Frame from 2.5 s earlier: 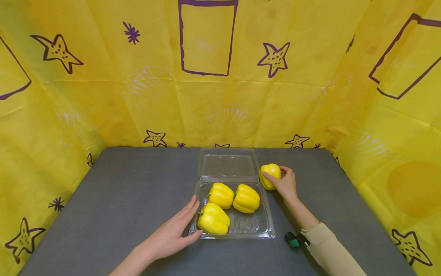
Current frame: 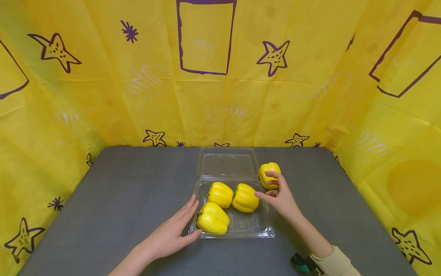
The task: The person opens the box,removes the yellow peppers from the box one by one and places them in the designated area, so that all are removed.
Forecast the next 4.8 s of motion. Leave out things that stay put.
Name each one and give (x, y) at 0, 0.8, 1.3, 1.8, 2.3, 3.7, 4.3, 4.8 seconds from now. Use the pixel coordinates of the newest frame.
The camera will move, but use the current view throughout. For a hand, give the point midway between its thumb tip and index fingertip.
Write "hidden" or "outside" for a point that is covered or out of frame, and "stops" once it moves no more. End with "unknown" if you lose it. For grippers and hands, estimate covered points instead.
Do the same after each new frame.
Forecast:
right hand: (259, 185) (248, 194) (245, 197) (245, 198) (244, 198) (243, 200) (244, 198) (245, 196)

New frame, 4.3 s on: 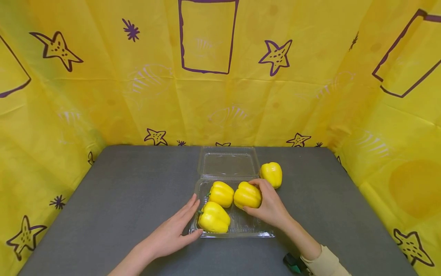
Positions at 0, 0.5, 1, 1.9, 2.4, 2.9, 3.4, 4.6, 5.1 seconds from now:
yellow bell pepper: (247, 196) (248, 193) (249, 192) (258, 186) (267, 182) (277, 178) (286, 174) (295, 173) (296, 173)
right hand: (245, 198) (246, 195) (248, 193) (258, 187) (268, 183) (278, 179) (287, 174) (299, 171) (299, 171)

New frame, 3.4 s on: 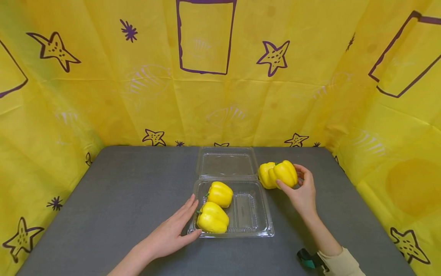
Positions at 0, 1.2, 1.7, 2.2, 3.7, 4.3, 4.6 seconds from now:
yellow bell pepper: (284, 174) (293, 173) (294, 173) (294, 173) stops
right hand: (285, 174) (297, 171) stops

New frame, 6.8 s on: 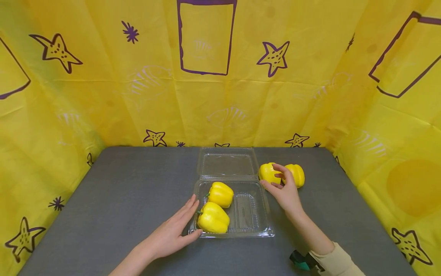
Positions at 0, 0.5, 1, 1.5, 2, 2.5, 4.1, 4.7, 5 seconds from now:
right hand: (266, 174) (253, 181) (242, 189) (234, 194) (228, 196) (225, 197) stops

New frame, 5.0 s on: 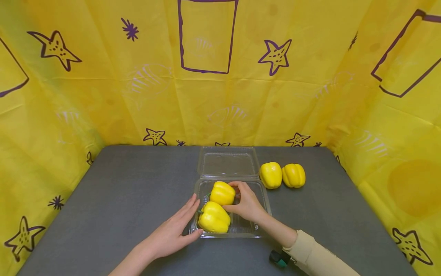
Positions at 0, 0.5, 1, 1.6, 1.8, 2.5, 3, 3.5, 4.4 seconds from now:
yellow bell pepper: (223, 193) (223, 193) (224, 193) (226, 194) (226, 195) (229, 195) (233, 195) (239, 193) (257, 183)
right hand: (223, 198) (224, 198) (224, 198) (226, 198) (227, 198) (230, 199) (233, 198) (240, 196) (260, 188)

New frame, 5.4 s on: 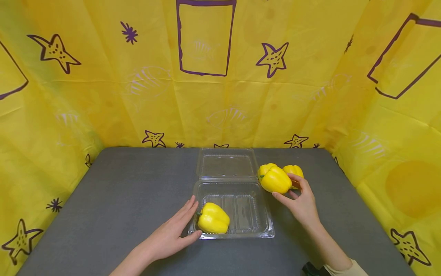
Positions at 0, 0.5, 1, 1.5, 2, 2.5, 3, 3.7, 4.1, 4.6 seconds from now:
yellow bell pepper: (276, 181) (289, 179) (300, 177) (309, 177) (315, 176) (318, 175) (320, 175) (320, 175) (319, 176) (317, 177)
right hand: (280, 184) (293, 182) (303, 181) (313, 180) (319, 179) (321, 179) (324, 178) (325, 179) (324, 179) (321, 180)

